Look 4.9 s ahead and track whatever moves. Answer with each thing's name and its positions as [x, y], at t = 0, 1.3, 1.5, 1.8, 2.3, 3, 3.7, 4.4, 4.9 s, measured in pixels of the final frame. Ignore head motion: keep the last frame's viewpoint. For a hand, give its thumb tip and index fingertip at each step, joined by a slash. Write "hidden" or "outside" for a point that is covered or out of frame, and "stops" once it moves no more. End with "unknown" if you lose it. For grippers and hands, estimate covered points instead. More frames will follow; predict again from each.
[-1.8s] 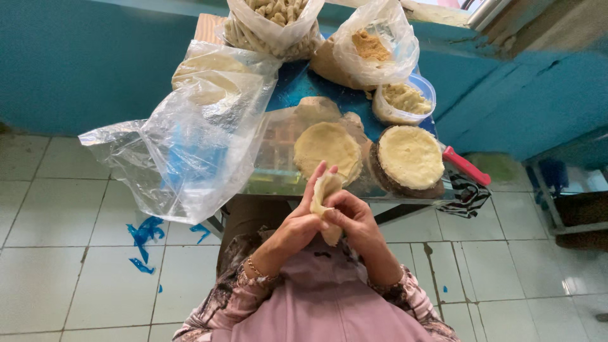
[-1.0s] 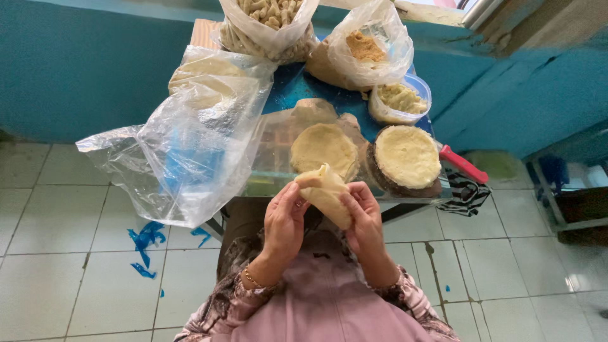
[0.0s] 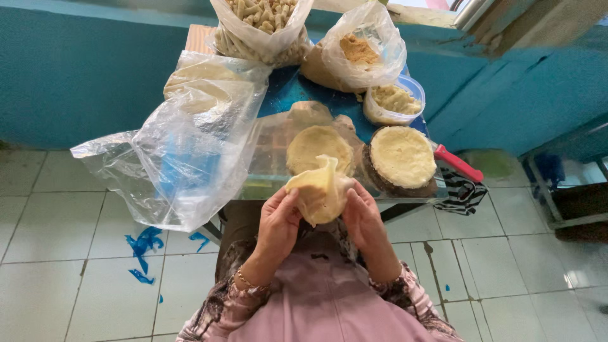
thin round pastry wrapper: [327, 193] [424, 174] [434, 124] [394, 149] [391, 153] [393, 150] [399, 156] stops
thin round pastry wrapper: [312, 194] [248, 189] [269, 193] [260, 192] [264, 191] [265, 191] [265, 192] [274, 196] [299, 203]
left hand: [292, 190]/[303, 182] [228, 185]/[234, 176] [241, 188]/[247, 177] [238, 189]/[245, 179] [242, 186]/[250, 175] [242, 187]/[250, 176] [245, 188]/[251, 176] [254, 190]/[262, 179] [278, 196]/[288, 186]
right hand: [353, 190]/[341, 185] [458, 164]/[444, 155] [437, 125]/[440, 125] [388, 170]/[388, 155] [410, 150]/[422, 152] [419, 145]/[422, 150] [429, 162]/[435, 159] [406, 128]/[410, 128] [406, 132]/[412, 131]

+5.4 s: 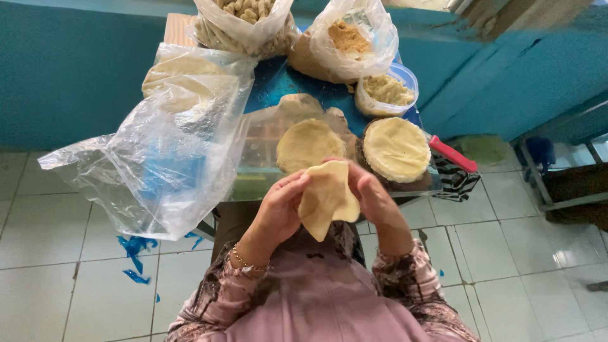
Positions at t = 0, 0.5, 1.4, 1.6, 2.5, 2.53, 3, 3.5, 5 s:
thin round pastry wrapper: [327, 198] [333, 200] [393, 151] stops
thin round pastry wrapper: [310, 146] [310, 146] [310, 146] [310, 146] [310, 146] [310, 146] [310, 150] [310, 154] [318, 173]
left hand: [302, 178]/[320, 171] [305, 200]/[312, 196] [380, 138]/[379, 124] [373, 144]/[371, 119] [386, 175]/[389, 150] [385, 177]/[388, 150] [276, 177]/[277, 166] [300, 163]/[298, 156] [300, 210]/[302, 204]
right hand: [369, 178]/[336, 164] [357, 181]/[352, 181] [417, 133]/[420, 133] [414, 136]/[419, 135] [425, 137]/[427, 133] [425, 137]/[426, 133] [309, 186]/[309, 173] [322, 150]/[324, 148] [344, 201]/[340, 192]

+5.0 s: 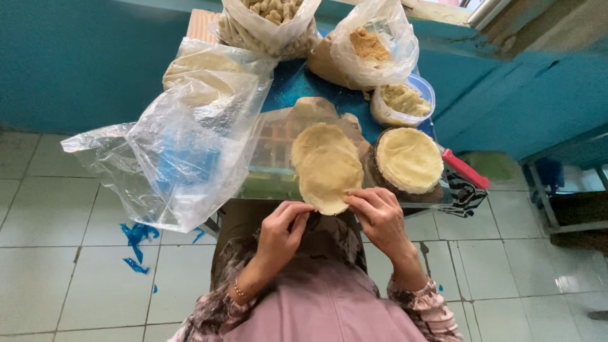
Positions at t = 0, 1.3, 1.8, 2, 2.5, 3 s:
thin round pastry wrapper: [330, 178] [324, 209] [333, 234] [347, 217] [390, 210] [404, 154]
thin round pastry wrapper: [328, 180] [317, 207] [323, 236] [305, 218] [260, 212] [265, 212]
left hand: [307, 213]/[309, 207] [315, 218]/[310, 212] [322, 210]/[322, 214] [288, 200]/[292, 203] [241, 190]/[247, 191] [254, 193]/[258, 195]
right hand: [351, 207]/[348, 198] [358, 196]/[337, 196] [340, 205]/[337, 205] [365, 195]/[362, 195] [423, 189]/[416, 178] [390, 156]/[397, 153]

